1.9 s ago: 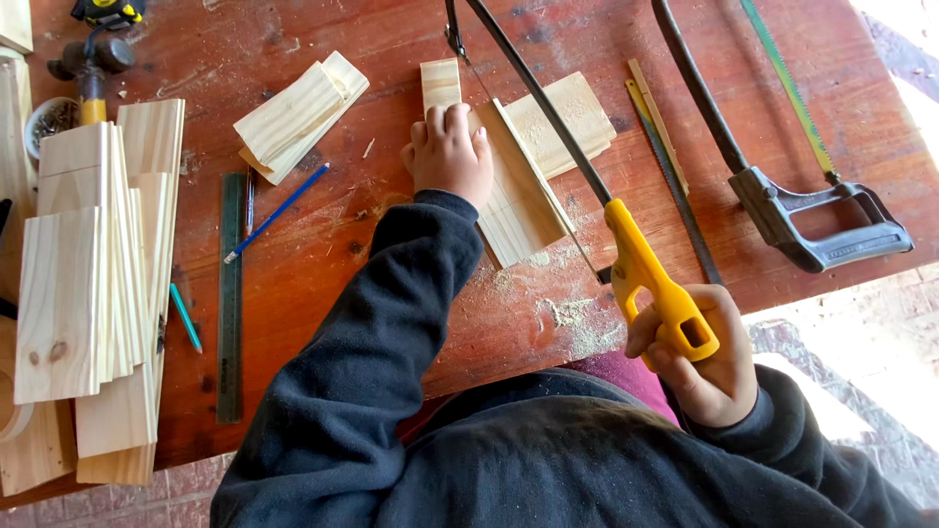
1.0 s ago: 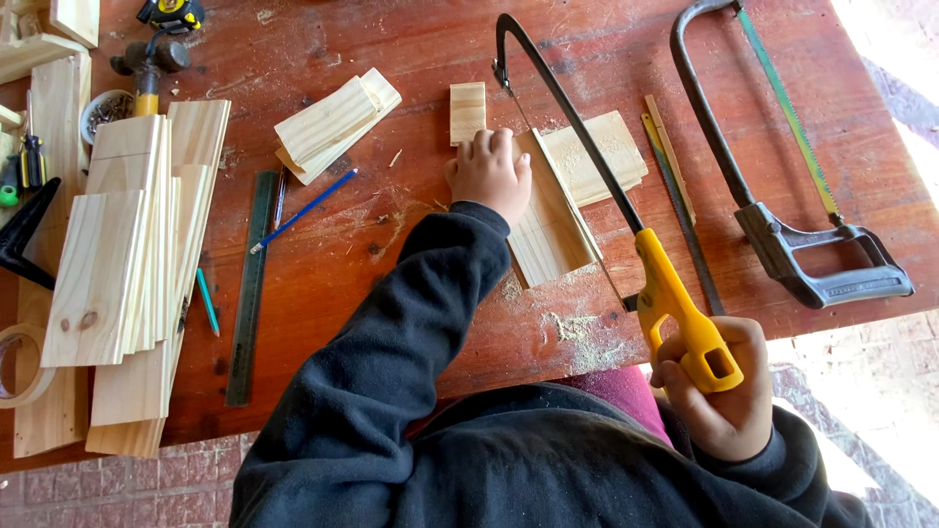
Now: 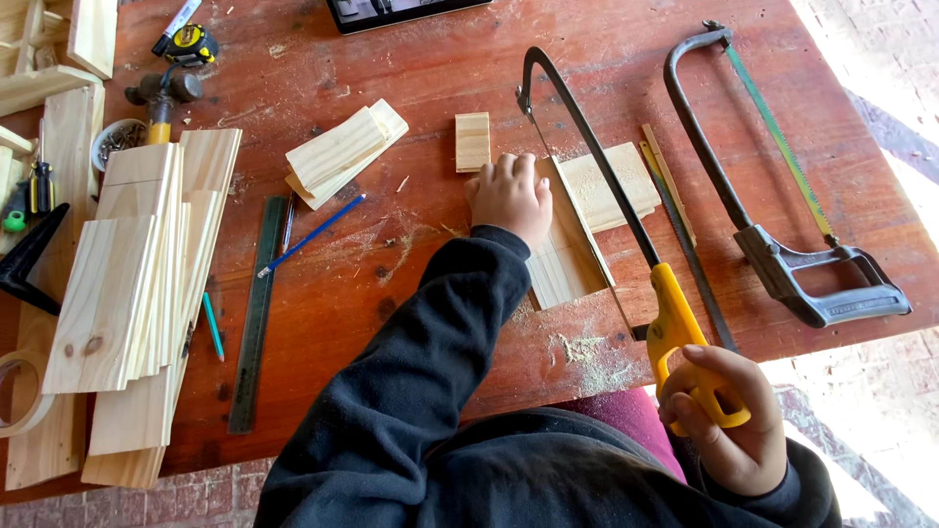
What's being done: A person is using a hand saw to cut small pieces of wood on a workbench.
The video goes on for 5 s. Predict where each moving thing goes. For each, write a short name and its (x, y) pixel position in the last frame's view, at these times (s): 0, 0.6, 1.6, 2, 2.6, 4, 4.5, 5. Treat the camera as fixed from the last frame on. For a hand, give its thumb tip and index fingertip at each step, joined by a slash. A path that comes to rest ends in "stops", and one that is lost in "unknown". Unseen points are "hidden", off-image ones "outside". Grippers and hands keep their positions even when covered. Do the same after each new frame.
yellow-handled hacksaw: (663, 279) (666, 278) (669, 258) (691, 288) (661, 276) (656, 223) (643, 231) (637, 224)
right hand: (683, 401)/(690, 352) (682, 398)/(694, 351) (682, 359)/(695, 329) (705, 407)/(726, 365) (674, 386)/(684, 345) (664, 320)/(675, 285) (652, 332)/(663, 288) (647, 325)/(658, 285)

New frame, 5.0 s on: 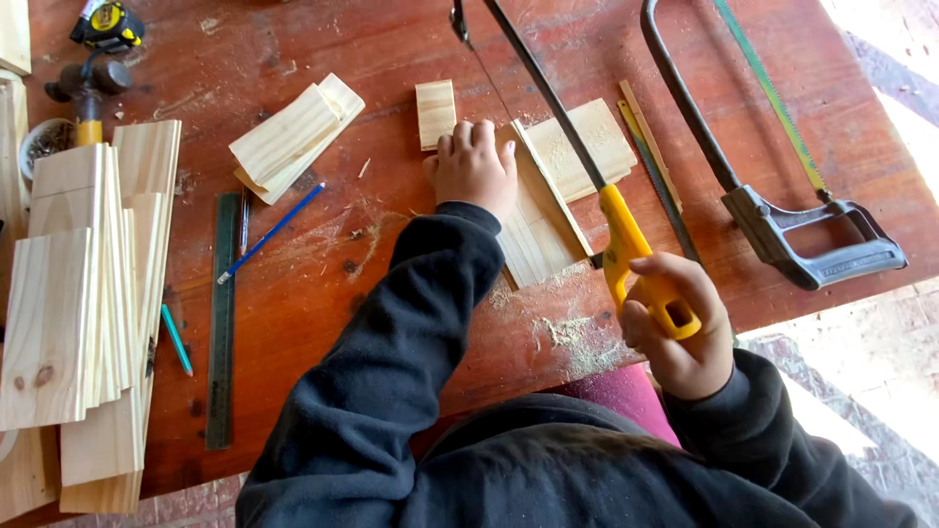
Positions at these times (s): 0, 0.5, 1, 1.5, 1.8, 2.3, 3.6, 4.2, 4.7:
yellow-handled hacksaw: (612, 201) (616, 199) (620, 193) (629, 209) (645, 213) (621, 199) (615, 180) (620, 220) (628, 238)
left hand: (511, 148)/(487, 138) (511, 148)/(487, 138) (500, 142)/(484, 136) (501, 141)/(488, 138) (504, 141)/(489, 136) (503, 139)/(487, 132) (491, 137)/(476, 134) stops
right hand: (627, 309)/(638, 266) (633, 308)/(638, 263) (636, 300)/(648, 261) (648, 324)/(662, 286) (663, 325)/(682, 285) (632, 306)/(648, 271) (637, 291)/(639, 243) (638, 331)/(644, 285) (646, 351)/(658, 308)

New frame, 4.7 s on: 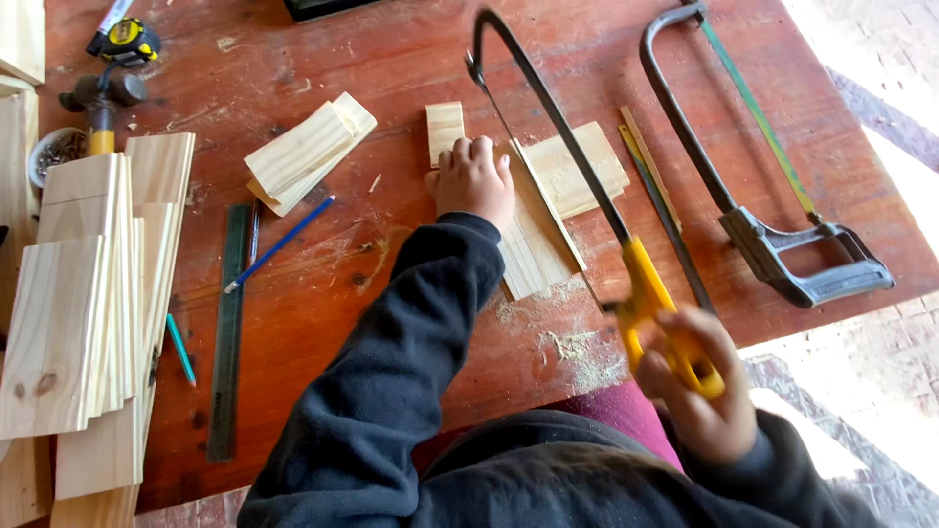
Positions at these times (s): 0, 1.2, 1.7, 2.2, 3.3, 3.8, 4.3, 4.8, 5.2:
yellow-handled hacksaw: (635, 254) (617, 205) (613, 195) (620, 216) (634, 222) (768, 209) (798, 317) (750, 328) (730, 350)
short pine board with pencil lines: (528, 227) (530, 222) (524, 220) (524, 219) (518, 213) (515, 200) (478, 204) (441, 241) (411, 316)
left hand: (503, 158)/(489, 156) (503, 156)/(489, 154) (497, 153)/(484, 154) (492, 150)/(481, 148) (490, 146)/(482, 145) (492, 137)/(490, 117) (462, 183)/(463, 156) (433, 243)/(432, 233) (486, 376)/(481, 354)
right hand: (653, 363)/(665, 322) (632, 306)/(644, 266) (635, 308)/(639, 253) (644, 324)/(652, 281) (658, 334)/(664, 285) (833, 381)/(848, 293) outside/(918, 441) (888, 523)/(873, 420) (848, 518)/(843, 442)

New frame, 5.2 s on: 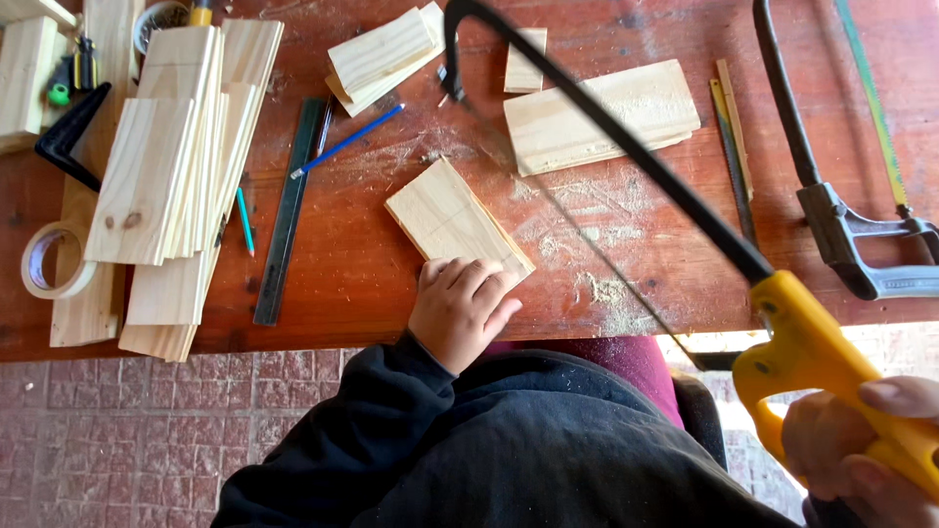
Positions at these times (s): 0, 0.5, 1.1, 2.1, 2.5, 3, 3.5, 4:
yellow-handled hacksaw: (778, 295) (740, 262) (713, 266) (711, 273) (805, 277) (781, 214) (749, 202) (744, 208)
short pine board with pencil lines: (458, 226) (460, 233) (468, 249) (475, 269) (514, 101) (567, 105) (585, 130) (587, 131)
left hand: (517, 298)/(517, 275) (509, 320)/(485, 242) (506, 332)/(491, 268) (473, 341)/(503, 304) (463, 45)/(461, 44) (556, 60)/(547, 3) (584, 102)/(581, 60) (586, 101)/(576, 52)
right hand: (860, 470)/(877, 392) (799, 413)/(803, 339) (765, 379)/(770, 328) (765, 407)/(770, 351) (823, 433)/(868, 384) (786, 348)/(820, 293) (752, 320)/(774, 271) (750, 321)/(774, 276)

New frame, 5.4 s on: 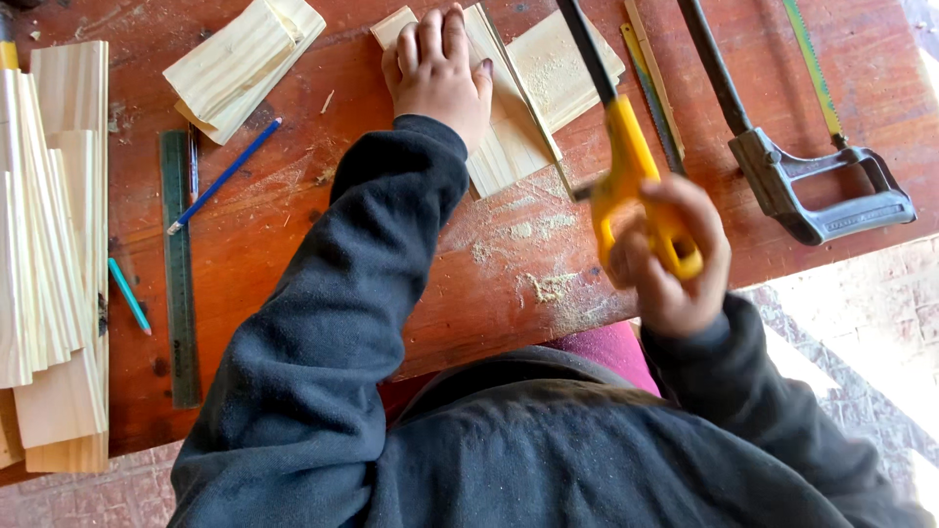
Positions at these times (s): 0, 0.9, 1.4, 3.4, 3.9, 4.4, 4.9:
yellow-handled hacksaw: (621, 116) (635, 181) (637, 166) (639, 175) (631, 176) (590, 110) (600, 131)
short pine board with pencil lines: (502, 109) (503, 113) (497, 109) hidden hidden hidden (505, 128)
right hand: (632, 232)/(645, 194) (648, 298)/(661, 261) (655, 283)/(666, 240) (645, 286)/(660, 246) (635, 284)/(655, 252) (595, 227)/(605, 183) (607, 254)/(619, 206)

